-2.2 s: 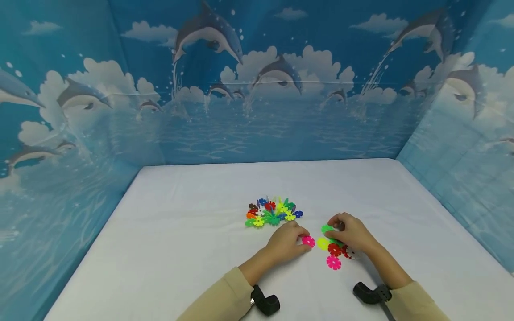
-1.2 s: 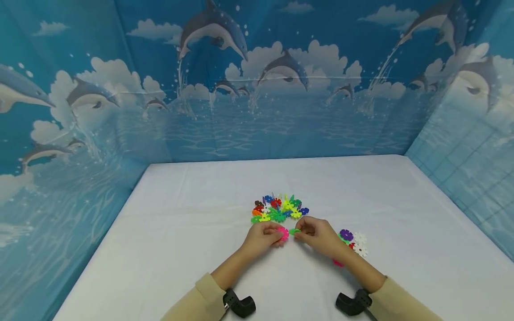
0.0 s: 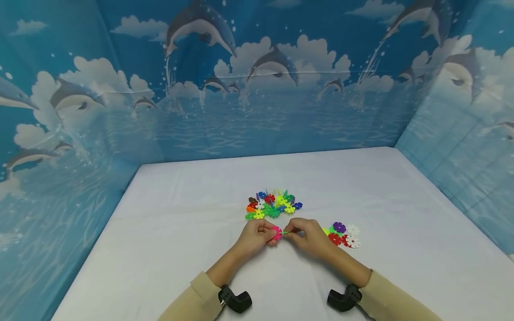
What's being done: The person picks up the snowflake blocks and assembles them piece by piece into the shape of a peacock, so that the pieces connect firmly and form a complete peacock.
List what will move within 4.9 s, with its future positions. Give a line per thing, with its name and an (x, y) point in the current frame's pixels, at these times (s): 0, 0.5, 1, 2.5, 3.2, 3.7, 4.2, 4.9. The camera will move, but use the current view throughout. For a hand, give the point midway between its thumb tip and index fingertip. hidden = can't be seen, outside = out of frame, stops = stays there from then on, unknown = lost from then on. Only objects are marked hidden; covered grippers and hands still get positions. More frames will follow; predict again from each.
purple snowflake block: (339, 227) (339, 227) hidden (334, 221) (285, 225) (282, 226) (282, 231) (284, 225)
right hand: (292, 236) (299, 228) (332, 219) (338, 222) (294, 227) (290, 229) (290, 233) (293, 226)

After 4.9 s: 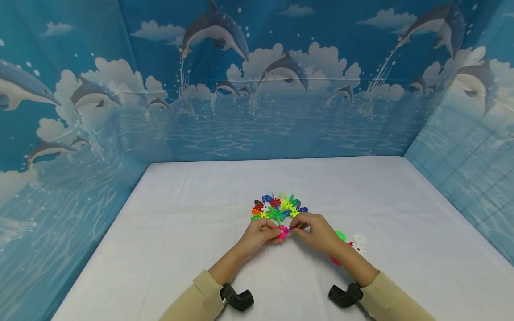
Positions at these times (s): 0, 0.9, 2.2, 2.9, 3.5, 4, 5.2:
pink snowflake block: (283, 233) (280, 226) (277, 221) (276, 221) (276, 219) (276, 220) (285, 237)
green snowflake block: hidden (271, 220) (267, 218) (265, 218) (265, 217) (266, 218) (285, 230)
green snowflake block: (341, 236) (341, 236) (316, 229) (284, 229) (281, 227) (282, 227) (284, 245)
right hand: (298, 230) (348, 230) (326, 231) (294, 234) (292, 234) (293, 232) (304, 231)

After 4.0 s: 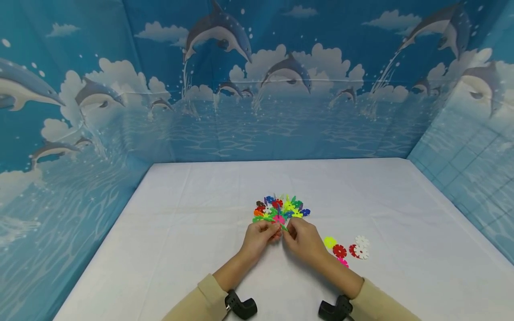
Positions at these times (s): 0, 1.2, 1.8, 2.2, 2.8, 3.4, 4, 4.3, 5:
pink snowflake block: (279, 221) (287, 239) (283, 235) (278, 233) (277, 234) (282, 236) (283, 238) stops
green snowflake block: (268, 219) (288, 232) (283, 226) (279, 222) (278, 221) (279, 224) (281, 227) stops
green snowflake block: (284, 228) (286, 247) (283, 243) (280, 241) (278, 242) (285, 244) (286, 246) stops
white snowflake block: (362, 242) (362, 242) (362, 241) (362, 241) (361, 233) (318, 222) (292, 226) stops
right hand: (295, 234) (306, 232) (359, 236) (366, 242) (365, 234) (325, 226) (300, 229) (297, 230) (296, 231)

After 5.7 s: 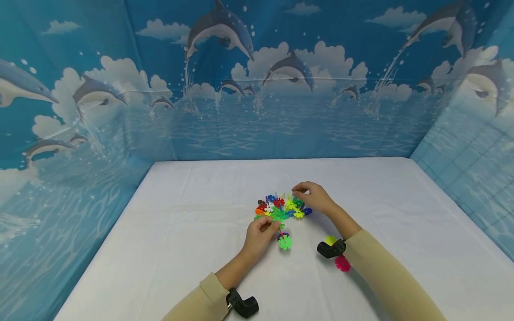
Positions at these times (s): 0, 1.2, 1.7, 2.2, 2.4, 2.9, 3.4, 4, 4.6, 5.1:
pink snowflake block: (282, 235) (275, 228) (271, 226) (270, 226) (265, 225) hidden hidden hidden hidden hidden
green snowflake block: (279, 224) (270, 216) (269, 213) (269, 212) (265, 211) (266, 214) (267, 217) (267, 218) (268, 220) (267, 210)
green snowflake block: (285, 243) (280, 235) (276, 233) (276, 233) (270, 231) (270, 230) (270, 231) (269, 232) (271, 234) (268, 224)
multicolored snowflake block assembly: (284, 208) (283, 211) (283, 214) (284, 215) (284, 213) (288, 216) (289, 218) (289, 221) (287, 222) (286, 215)
left hand: (287, 224) (280, 220) (277, 219) (277, 218) (272, 214) (276, 213) (281, 215) (283, 216) (284, 218) (272, 207)
right hand: (301, 193) (295, 193) (299, 203) (295, 212) (297, 210) (301, 212) (299, 214) (297, 217) (296, 218) (297, 213)

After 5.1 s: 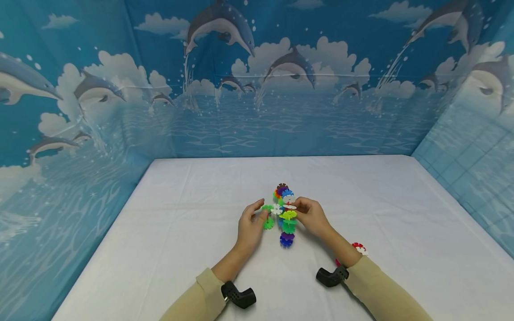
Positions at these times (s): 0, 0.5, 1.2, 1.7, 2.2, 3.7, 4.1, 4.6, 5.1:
pink snowflake block: hidden (266, 213) (272, 209) (285, 205) stops
green snowflake block: (267, 209) (268, 207) (279, 205) (295, 203) stops
purple snowflake block: hidden hidden (265, 206) (277, 200) stops
green snowflake block: (268, 223) (266, 220) (270, 218) (283, 213) stops
multicolored snowflake block assembly: (287, 214) (286, 215) (291, 216) (296, 218) stops
yellow snowflake block: (330, 241) (330, 241) (330, 241) (330, 241) (330, 241) (333, 238) (310, 232) (291, 230) (289, 234)
white snowflake block: (361, 251) (361, 251) (361, 251) (361, 251) (361, 251) (350, 233) (328, 227) (302, 229) (297, 236)
left hand: (273, 206) (268, 208) (271, 206) (270, 208) (285, 216) (342, 236) (319, 229) (298, 227) (295, 233)
right hand: (297, 212) (300, 212) (311, 213) (319, 213) (335, 214) (355, 236) (333, 231) (308, 233) (304, 241)

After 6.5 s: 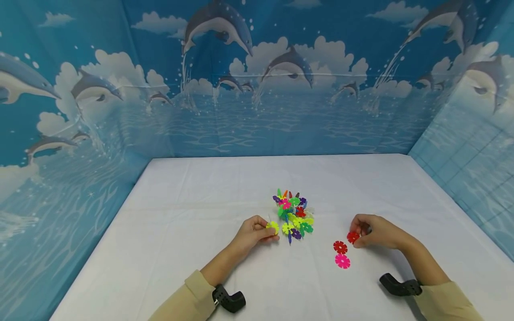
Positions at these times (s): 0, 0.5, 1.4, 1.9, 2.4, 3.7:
red snowflake block: (353, 236) (334, 229) (290, 230) (288, 232) (288, 233) (282, 224)
right hand: (360, 239) (343, 231) (298, 233) (296, 236) (295, 238) (334, 236)

